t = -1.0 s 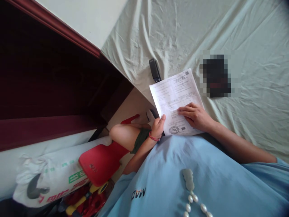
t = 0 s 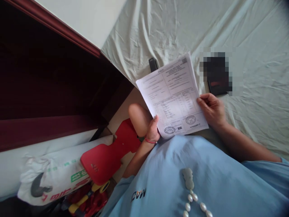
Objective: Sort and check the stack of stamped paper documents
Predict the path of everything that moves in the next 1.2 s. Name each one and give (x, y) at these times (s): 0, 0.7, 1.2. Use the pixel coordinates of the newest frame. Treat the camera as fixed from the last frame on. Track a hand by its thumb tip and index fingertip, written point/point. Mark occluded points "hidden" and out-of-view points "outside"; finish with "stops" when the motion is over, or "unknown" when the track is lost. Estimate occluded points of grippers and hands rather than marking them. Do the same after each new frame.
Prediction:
stack of stamped paper documents: (173, 98) (167, 101) (169, 101)
left hand: (158, 115)/(164, 113) (161, 116)/(162, 113) (167, 117)/(165, 111)
right hand: (196, 99)/(198, 101) (188, 105)/(194, 107) (193, 103)/(192, 106)

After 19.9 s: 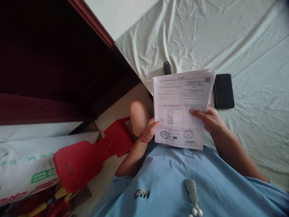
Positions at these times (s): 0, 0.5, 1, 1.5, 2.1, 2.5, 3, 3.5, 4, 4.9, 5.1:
stack of stamped paper documents: (182, 110) (182, 102) (183, 92) (186, 112) (186, 115) (188, 117) (192, 115) (186, 118) (186, 113) (189, 109) (189, 109)

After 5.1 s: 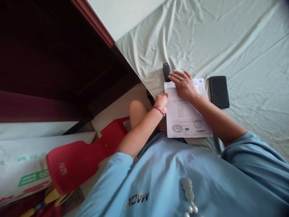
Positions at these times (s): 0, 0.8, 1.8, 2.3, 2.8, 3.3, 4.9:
stack of stamped paper documents: (187, 109) (188, 110) (177, 115) (179, 113) stops
left hand: (169, 94)/(170, 94) (171, 94)/(170, 95) (161, 102)/(161, 103) (160, 102)/(160, 102) (169, 108)/(165, 100) unknown
right hand: (177, 85)/(165, 77) (175, 85)/(165, 81) (195, 103)/(193, 96) (195, 100)/(194, 106) (197, 105)/(191, 107) (196, 108)/(191, 108) (199, 103)/(196, 106)

